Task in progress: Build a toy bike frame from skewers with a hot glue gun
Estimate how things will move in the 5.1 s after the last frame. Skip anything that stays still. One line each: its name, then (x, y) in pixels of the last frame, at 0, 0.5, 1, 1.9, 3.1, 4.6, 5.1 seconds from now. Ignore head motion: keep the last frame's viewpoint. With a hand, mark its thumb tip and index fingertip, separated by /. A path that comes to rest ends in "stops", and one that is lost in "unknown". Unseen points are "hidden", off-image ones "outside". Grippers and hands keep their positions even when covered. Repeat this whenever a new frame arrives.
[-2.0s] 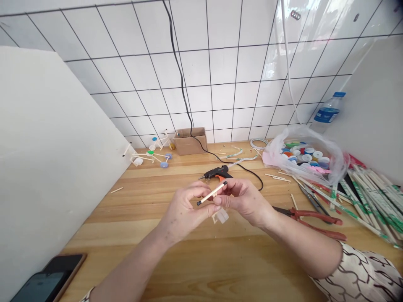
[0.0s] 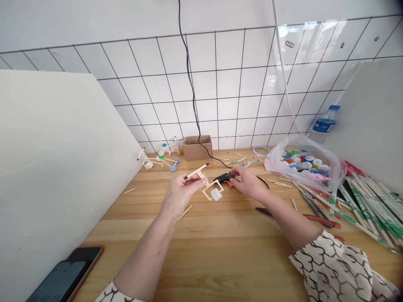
wooden skewer bike frame with white cap wheel: (208, 183) (212, 185) (213, 185) (214, 184) (196, 175) (191, 173) (191, 174)
black hot glue gun: (227, 177) (224, 181) (224, 181) (224, 181) (227, 176) (232, 186) (231, 188)
left hand: (210, 180)/(205, 183) (216, 186)/(212, 189) (217, 186)/(214, 189) (217, 186)/(214, 190) (196, 171)/(192, 173) (192, 169)/(187, 172) (194, 169)/(191, 174)
right hand: (232, 181)/(230, 176) (215, 190)/(215, 188) (216, 190)/(219, 191) (219, 188)/(221, 192) (234, 183)/(236, 180) (233, 199)/(229, 195) (234, 200)/(228, 190)

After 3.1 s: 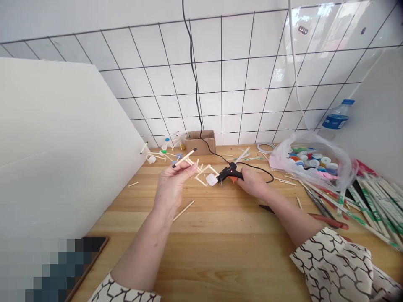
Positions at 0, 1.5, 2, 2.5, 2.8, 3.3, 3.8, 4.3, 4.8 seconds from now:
black hot glue gun: (230, 172) (237, 182) (236, 185) stops
right hand: (237, 179)/(239, 177) (237, 196)/(233, 191) (237, 196)/(232, 186) stops

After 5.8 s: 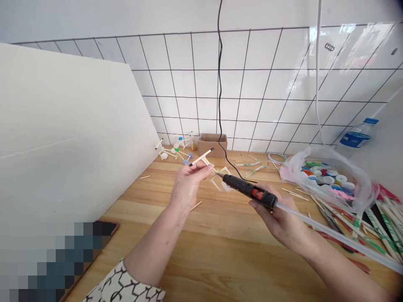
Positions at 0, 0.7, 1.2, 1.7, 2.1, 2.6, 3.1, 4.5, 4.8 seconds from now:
wooden skewer bike frame with white cap wheel: (213, 171) (214, 171) (216, 173) (220, 179) (225, 184) (231, 188) (233, 192) (219, 179) (227, 187)
black hot glue gun: (251, 191) (262, 177) (283, 155) (239, 180) (237, 182) (240, 184) stops
left hand: (216, 167)/(211, 171) (214, 166)/(209, 170) (216, 169)/(212, 171) (222, 174)/(216, 177) (231, 180)/(224, 184) (236, 189)/(230, 193) (238, 191)/(232, 197) (223, 176)/(217, 178) (231, 183)/(225, 184)
right hand: (254, 200)/(249, 193) (259, 194)/(254, 194) (278, 166)/(278, 165) (242, 187)/(242, 186) (244, 183)/(244, 184) (239, 195)/(236, 191) (239, 194)/(238, 198) unknown

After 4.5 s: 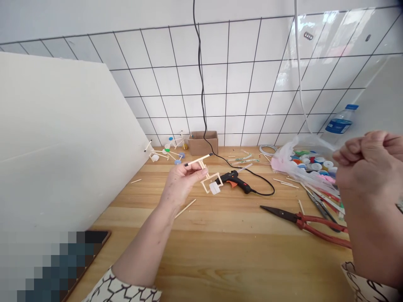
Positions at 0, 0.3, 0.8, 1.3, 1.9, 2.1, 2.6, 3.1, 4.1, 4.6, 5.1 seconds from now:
wooden skewer bike frame with white cap wheel: (207, 174) (215, 182) (228, 199) (237, 205) (238, 207) (239, 207) (239, 206) stops
left hand: (212, 171)/(205, 174) (219, 177)/(213, 180) (232, 194)/(224, 197) (245, 207)/(235, 211) (242, 206)/(235, 213) (243, 205)/(238, 211) (243, 205)/(239, 209) (243, 204)/(240, 208) (242, 205)/(240, 209) (242, 205)/(240, 208) (244, 205)/(240, 194)

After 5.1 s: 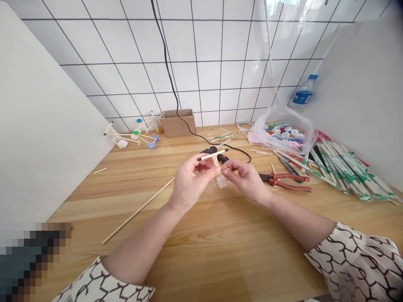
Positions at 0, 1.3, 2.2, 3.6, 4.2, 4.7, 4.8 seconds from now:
wooden skewer bike frame with white cap wheel: (218, 169) (216, 173) (205, 165) (198, 161) (204, 164) (211, 170) (211, 170)
left hand: (220, 168)/(216, 160) (215, 166)/(214, 168) (196, 159)/(190, 158) (188, 157)/(182, 156) (195, 159)/(188, 158) (202, 165)/(198, 162) (202, 165)/(198, 162)
right hand: (222, 170)/(222, 173) (222, 174)/(220, 174) (229, 173)/(227, 173) (247, 156)/(252, 168) (237, 168)/(238, 168) (232, 169)/(236, 172) (232, 169)/(236, 173)

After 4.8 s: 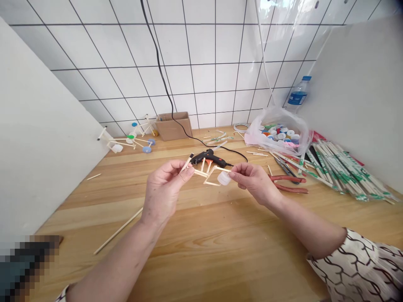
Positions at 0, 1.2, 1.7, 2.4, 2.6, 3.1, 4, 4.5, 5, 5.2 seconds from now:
wooden skewer bike frame with white cap wheel: (205, 174) (204, 174) (202, 174) (202, 172) (202, 172) (201, 173) (186, 164) (177, 161) (181, 163) (190, 170)
left hand: (195, 170)/(191, 167) (195, 168)/(190, 163) (197, 169)/(192, 163) (198, 168)/(194, 165) (206, 175)/(201, 169) (206, 179)/(200, 171) (191, 169)/(185, 163) (182, 163)/(177, 156) (184, 168)/(183, 160) (190, 174)/(193, 170)
right hand: (227, 173)/(232, 176) (227, 174)/(233, 179) (225, 175)/(231, 181) (223, 177)/(229, 183) (222, 177)/(229, 183) (222, 178)/(228, 184) (232, 171)/(239, 176) unknown

